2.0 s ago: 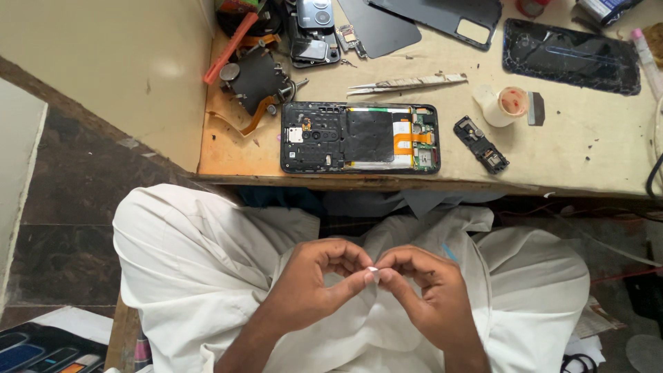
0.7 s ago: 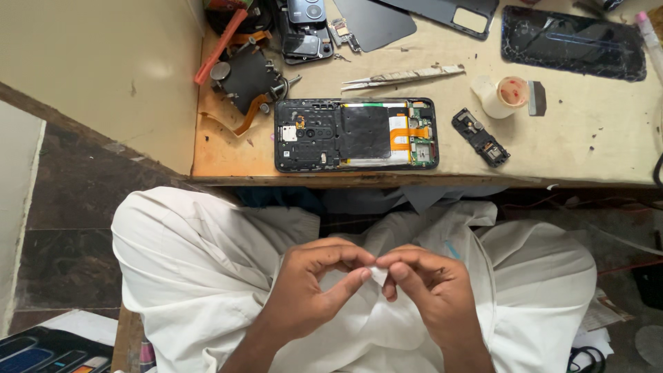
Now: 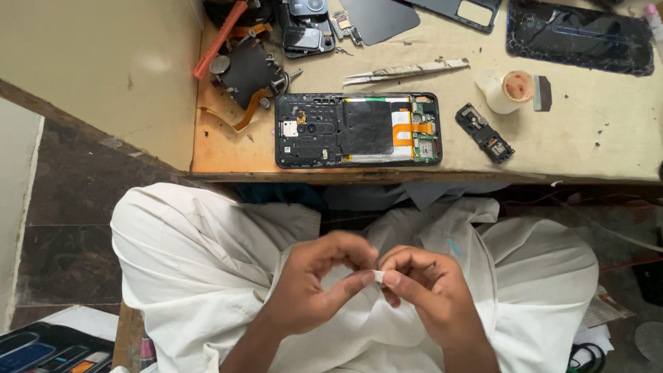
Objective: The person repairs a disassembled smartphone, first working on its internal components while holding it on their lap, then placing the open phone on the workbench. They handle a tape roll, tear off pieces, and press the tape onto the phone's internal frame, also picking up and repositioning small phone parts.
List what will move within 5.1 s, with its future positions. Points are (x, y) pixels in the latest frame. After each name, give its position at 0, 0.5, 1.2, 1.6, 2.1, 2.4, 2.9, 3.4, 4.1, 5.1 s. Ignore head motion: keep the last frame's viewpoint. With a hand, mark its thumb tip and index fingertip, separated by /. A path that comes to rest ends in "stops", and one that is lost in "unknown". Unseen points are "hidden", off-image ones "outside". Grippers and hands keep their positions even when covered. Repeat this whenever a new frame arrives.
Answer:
folded white tape piece: (379, 276) (388, 271) (384, 255) (389, 255) (384, 243) (383, 242) (385, 248) (383, 249) (377, 248) (376, 245)
left hand: (369, 279)/(370, 258) (379, 271)/(381, 262) (376, 259)/(371, 247) (385, 268)/(385, 247) (376, 251)/(382, 234) (375, 247)/(372, 227) (376, 252)/(376, 234) (374, 253)/(370, 246) (372, 250)/(366, 235) (369, 250)/(363, 225)
right hand: (390, 276)/(383, 279) (398, 274)/(388, 274) (395, 267)/(389, 259) (393, 266)/(394, 254) (385, 256)/(392, 248) (384, 258)/(391, 245) (387, 260)/(394, 237) (386, 266)/(386, 254) (387, 267)/(386, 251) (385, 253)/(387, 231)

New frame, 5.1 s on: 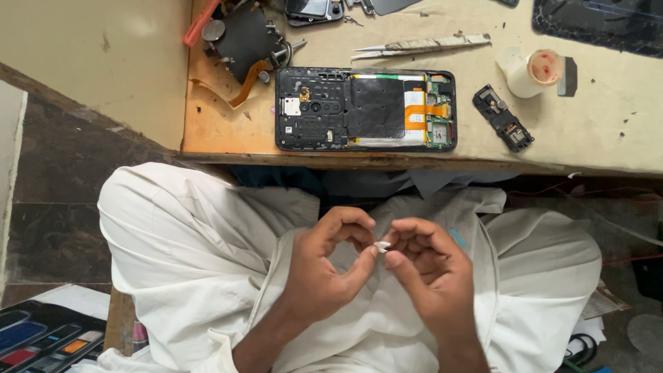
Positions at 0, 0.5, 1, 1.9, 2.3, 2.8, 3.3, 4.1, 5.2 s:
folded white tape piece: (382, 247) (379, 253) (381, 255) (415, 170) (409, 124) (405, 77) (401, 40) (398, 39) (404, 42)
left hand: (374, 252)/(369, 225) (376, 256)/(374, 235) (371, 262)/(378, 247) (405, 182)/(407, 183) (405, 142)/(412, 149) (396, 124)/(396, 99) (385, 120)/(387, 107) (388, 110)/(385, 91) (410, 79)/(401, 46)
right hand: (392, 255)/(394, 231) (389, 262)/(384, 254) (395, 267)/(393, 257) (474, 158)/(466, 140) (435, 139)/(427, 118) (439, 62)/(433, 38) (420, 51)/(415, 36) (412, 52)/(412, 38) (428, 31)/(426, 29)

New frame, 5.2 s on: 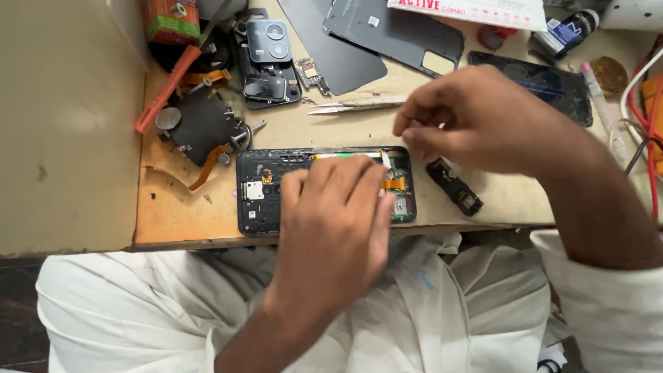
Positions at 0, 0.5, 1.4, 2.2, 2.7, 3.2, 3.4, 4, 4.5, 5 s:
small white tape roll: (490, 156) (490, 156) (490, 156) (490, 156) (470, 152) (441, 293) (433, 345) outside (498, 274) (546, 170)
left hand: (395, 199)/(382, 164) (389, 162)/(384, 157) (394, 169)/(404, 162) (365, 208)/(388, 171) (338, 332)/(341, 317) (398, 349)/(384, 294) (408, 354)/(396, 334) outside outside (351, 366)/(365, 269)
right hand: (407, 138)/(403, 132) (540, 168)/(540, 156) (526, 251)/(523, 240) (533, 174)/(537, 156) (486, 158)/(490, 135) (441, 314)/(444, 269) (424, 360)/(419, 323) outside outside (532, 170)/(554, 138)

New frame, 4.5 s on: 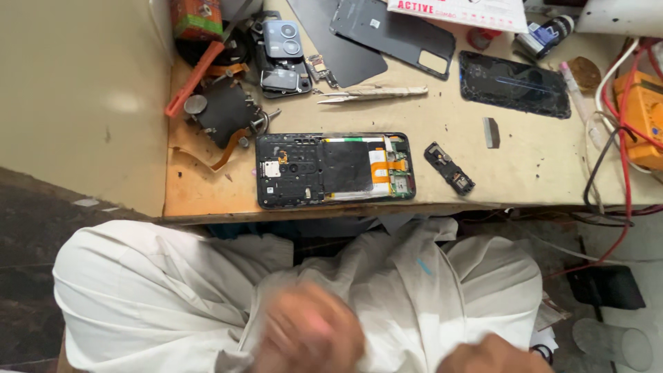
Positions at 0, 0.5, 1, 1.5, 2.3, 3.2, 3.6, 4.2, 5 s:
small white tape roll: (496, 228) (537, 143) (543, 146) stops
folded white tape piece: hidden (357, 236) (384, 254) (376, 266) (381, 270) (396, 291) (393, 300) (398, 304) (403, 269)
left hand: (299, 315)/(300, 356) (374, 295)/(382, 219) (397, 295)/(398, 214) (381, 285)/(388, 224) (387, 287)/(388, 231) (384, 301)/(371, 288) (384, 306)/(375, 292) (390, 320)/(387, 297) (389, 309)/(396, 266)
right hand: (418, 348)/(429, 344) (522, 144)/(541, 115) (430, 249)/(424, 226) (390, 265)/(390, 258) (394, 262)/(394, 257) (408, 303)/(416, 292) (396, 320)/(404, 312) (403, 312)/(405, 309) (402, 278)/(413, 268)

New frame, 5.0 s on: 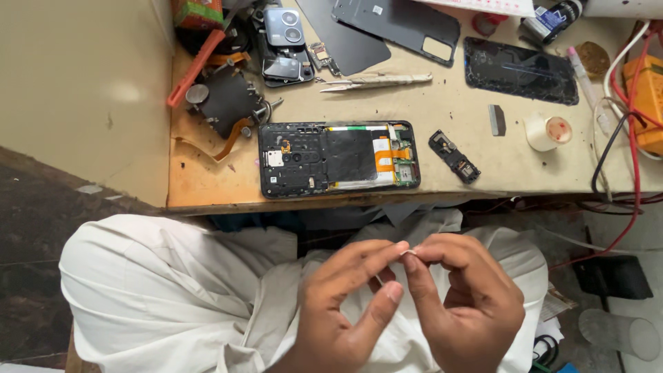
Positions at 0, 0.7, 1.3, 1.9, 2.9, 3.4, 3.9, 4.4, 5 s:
small white tape roll: (549, 133) (549, 133) (549, 133) (549, 133) (549, 133) (549, 133) (549, 133) (537, 129) (465, 251)
folded white tape piece: (409, 252) (392, 253) (400, 244) (395, 128) (395, 128) (391, 124) (389, 130) stops
left hand: (396, 290)/(402, 248) (378, 256)/(386, 250) (393, 267)/(385, 236) (370, 229)/(368, 221) (374, 227)/(373, 221) (374, 226)/(374, 220) (366, 228)/(367, 222) (382, 246)/(383, 240) (451, 263)/(433, 233)
right hand: (408, 261)/(419, 251) (406, 265)/(405, 245) (410, 243)/(411, 234) (397, 117)/(396, 118) (396, 118)/(394, 110) (411, 138)/(388, 121) (496, 111)/(499, 84) (533, 143)/(558, 114) (481, 267)/(485, 231)

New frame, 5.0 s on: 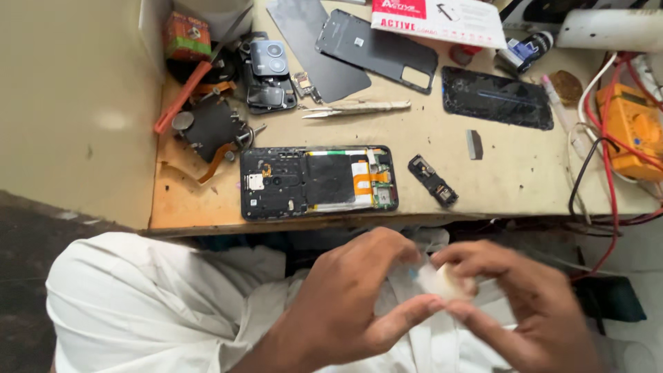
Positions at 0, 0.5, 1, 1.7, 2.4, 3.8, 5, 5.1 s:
small white tape roll: (450, 282) (442, 318) (440, 345) (531, 169) (521, 169) stops
flat white tape piece: hidden hidden hidden (380, 248) (393, 257) (364, 154) (361, 157) (361, 162)
left hand: (424, 302)/(407, 268) (392, 291)/(376, 290) (411, 336)/(385, 348) (355, 283)/(402, 240) (394, 313)/(398, 243) (369, 197)/(342, 153) (371, 212)/(355, 160) (371, 214)/(353, 161)
right hand: (461, 302)/(465, 264) (423, 326)/(418, 302) (419, 356)/(430, 343) (509, 164)/(540, 121) (408, 263)/(411, 247) (368, 146)/(378, 147) (367, 154)/(371, 136) (380, 151)/(371, 139)

